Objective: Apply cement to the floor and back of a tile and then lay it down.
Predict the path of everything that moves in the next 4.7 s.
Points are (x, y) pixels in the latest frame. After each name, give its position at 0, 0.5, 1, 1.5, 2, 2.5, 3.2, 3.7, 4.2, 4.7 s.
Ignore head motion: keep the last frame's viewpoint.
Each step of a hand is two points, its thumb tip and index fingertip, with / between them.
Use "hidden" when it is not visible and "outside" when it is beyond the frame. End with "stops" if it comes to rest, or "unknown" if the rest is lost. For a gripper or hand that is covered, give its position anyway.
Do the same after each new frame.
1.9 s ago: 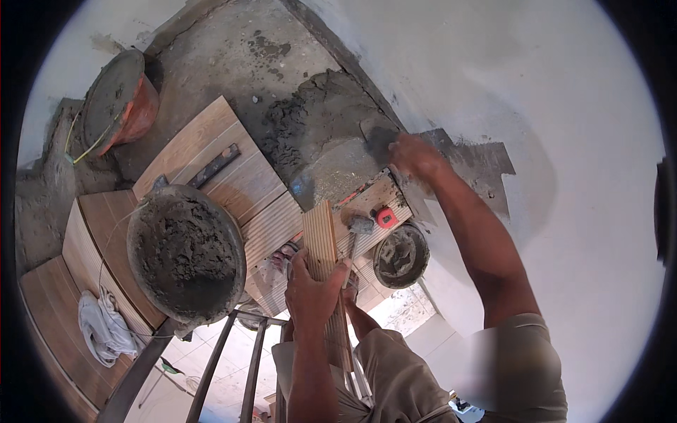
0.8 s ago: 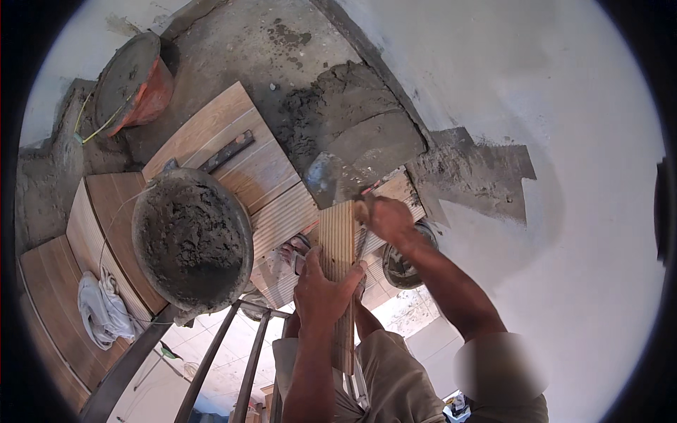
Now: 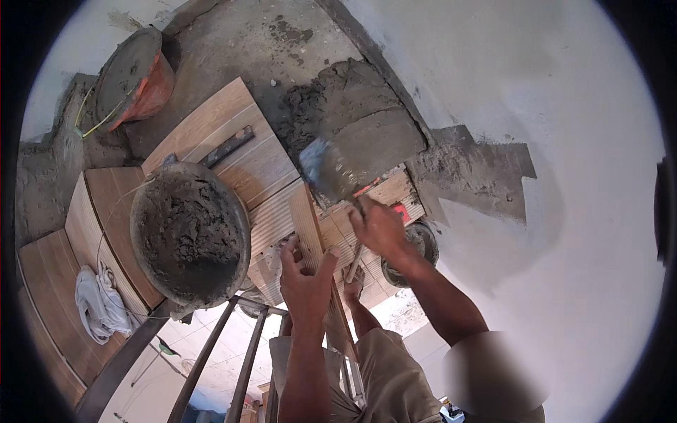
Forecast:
steel trowel with wooden handle: (332, 174) (343, 161) (321, 180) (326, 174) (319, 178) (318, 176) (325, 172) (330, 172) (328, 180) (338, 184)
left hand: (334, 252)/(299, 241) (319, 248)/(295, 238) (324, 246)/(301, 238) (321, 246)/(298, 237) (321, 247)/(295, 238) (323, 246)/(297, 237) (324, 247)/(298, 237) (325, 247)/(298, 237) (329, 246)/(300, 237) (335, 248)/(303, 235)
right hand: (354, 209)/(363, 206) (350, 210)/(362, 204) (335, 220)/(347, 215) (329, 225)/(341, 221) (323, 227)/(336, 221) (320, 225)/(333, 221) (329, 223)/(342, 215) (334, 225)/(346, 216) (356, 218)/(362, 212) (372, 218)/(375, 208)

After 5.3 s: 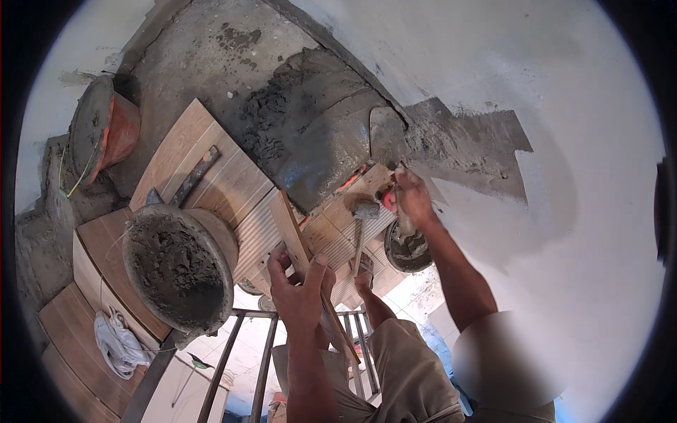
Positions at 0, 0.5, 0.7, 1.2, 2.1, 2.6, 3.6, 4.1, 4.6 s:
steel trowel with wooden handle: (388, 139) (316, 174) (370, 127) (393, 149) (381, 130) (419, 245) (399, 250) stops
ribbed wood-look tile strip: (307, 271) (304, 273) (305, 272) (294, 274) (307, 280) (306, 284) (352, 308) stops
left hand: (316, 257)/(286, 248) (316, 256)/(288, 246) (311, 257)/(284, 247) (305, 258)/(277, 248) (318, 266)/(288, 255) (315, 272)/(288, 260) (334, 278)/(354, 275) stops
right hand: (392, 173)/(388, 182) (355, 197)/(362, 188) (389, 159)/(395, 157) (409, 182)/(404, 195) (394, 162)/(395, 172) (416, 276)/(424, 273) (401, 278)/(407, 273) (392, 276)/(395, 271) (396, 274)/(399, 270)

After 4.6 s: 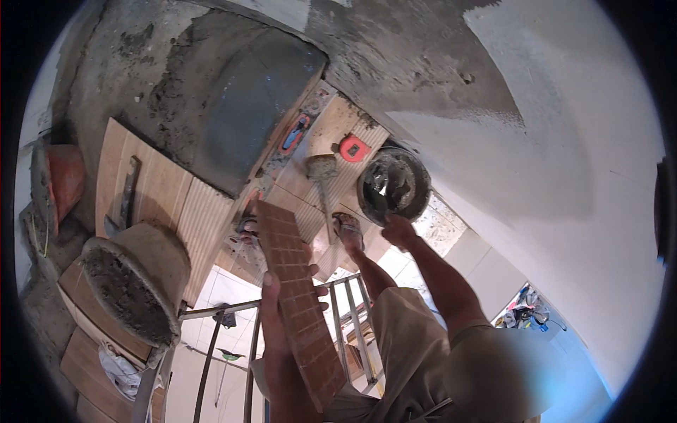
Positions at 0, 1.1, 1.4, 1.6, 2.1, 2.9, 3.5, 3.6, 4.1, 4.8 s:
steel trowel with wooden handle: (379, 198) (342, 214) (391, 178) (318, 206) (305, 309) (287, 195) (292, 170) (288, 178) (324, 337) (338, 365)
ribbed wood-look tile strip: (297, 304) (304, 289) (294, 279) (294, 280) (280, 278) (278, 285) (267, 289) (271, 285) (262, 283) (252, 296)
left hand: (264, 276)/(300, 256) (237, 270)/(305, 236) (229, 269)/(289, 248) (218, 261)/(267, 232) (218, 253)/(246, 229) (210, 258)/(255, 230) (202, 261)/(256, 232) (208, 272)/(259, 246) (181, 242)/(219, 209) (178, 273)/(208, 242)
right hand: (384, 231)/(388, 226) (393, 224)/(392, 216) (420, 219)/(420, 206) (379, 234)/(376, 219) (375, 316)/(365, 307) (345, 225)/(337, 202) (353, 221)/(346, 192) (352, 224)/(344, 195) (391, 339)/(384, 333) (402, 366)/(399, 363)

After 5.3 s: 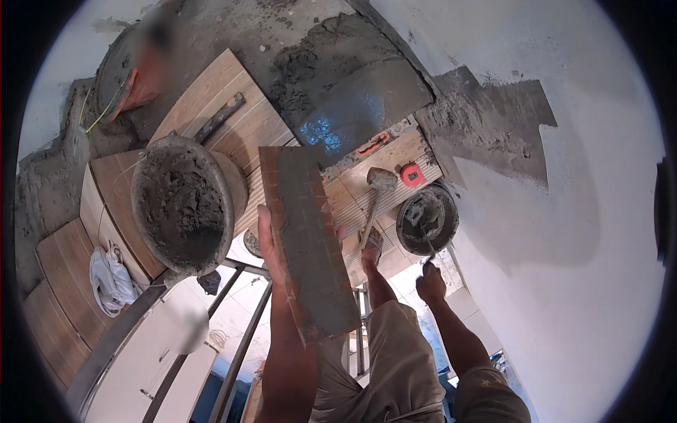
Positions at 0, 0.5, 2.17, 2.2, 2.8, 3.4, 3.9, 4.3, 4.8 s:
steel trowel with wooden handle: (425, 225) (422, 211) stops
ribbed wood-look tile strip: (307, 243) (322, 204) (357, 119) stops
rubber mallet: (381, 184) (381, 184) (379, 180) (375, 181) (386, 172) (402, 131) (399, 129) (361, 120) (352, 116)
left hand: (245, 211)/(300, 192) (327, 179)/(323, 166) (374, 164)/(362, 116) (364, 167)/(348, 119) (325, 173)/(305, 135) (321, 174)/(303, 137) (321, 172)/(295, 133) (320, 172)/(283, 131) (322, 172)/(287, 131)
right hand: (413, 276)/(420, 269) (375, 237)/(382, 233) (362, 218)/(375, 216) (359, 215)/(373, 215) (385, 201)/(388, 208) (383, 170)/(383, 164) (385, 173)/(387, 164) (384, 167)/(393, 152) (372, 161)/(374, 148)

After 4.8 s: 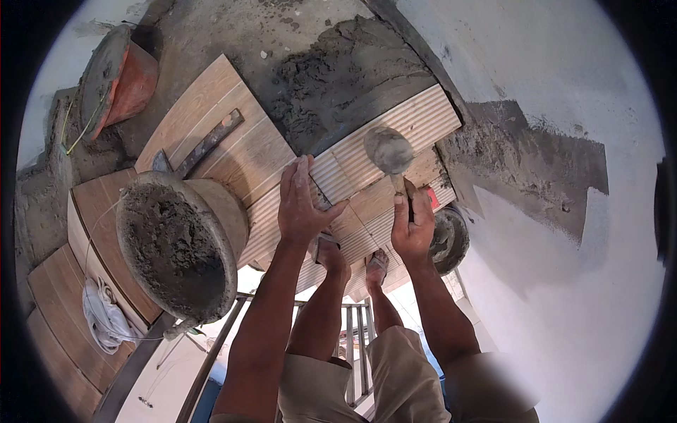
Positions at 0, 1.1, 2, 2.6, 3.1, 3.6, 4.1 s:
rubber mallet: (390, 155) (382, 149) (407, 143) (413, 145) (436, 141) (425, 133) (419, 121)
right hand: (401, 197)/(403, 182) (396, 192)/(396, 179) (409, 187)/(409, 181) (418, 186)/(415, 184) (436, 182)/(425, 182) (430, 174)/(422, 180) (426, 161)/(420, 163)

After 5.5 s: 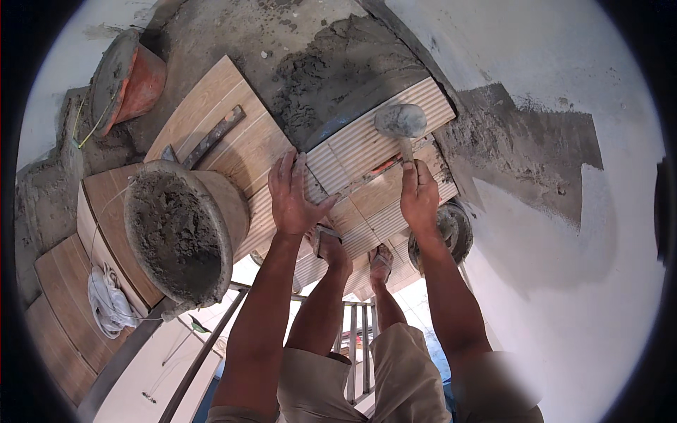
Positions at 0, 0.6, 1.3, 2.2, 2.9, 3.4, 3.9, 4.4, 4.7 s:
rubber mallet: (402, 125) (400, 127) (437, 119) (428, 120) (429, 117) (416, 123) (396, 127) (397, 131) (397, 133)
right hand: (409, 165)/(404, 170) (407, 166)/(400, 170) (433, 160)/(419, 163) (429, 157)/(412, 160) (427, 154)/(410, 158) (416, 164)/(408, 163) (405, 165)/(408, 158) stops

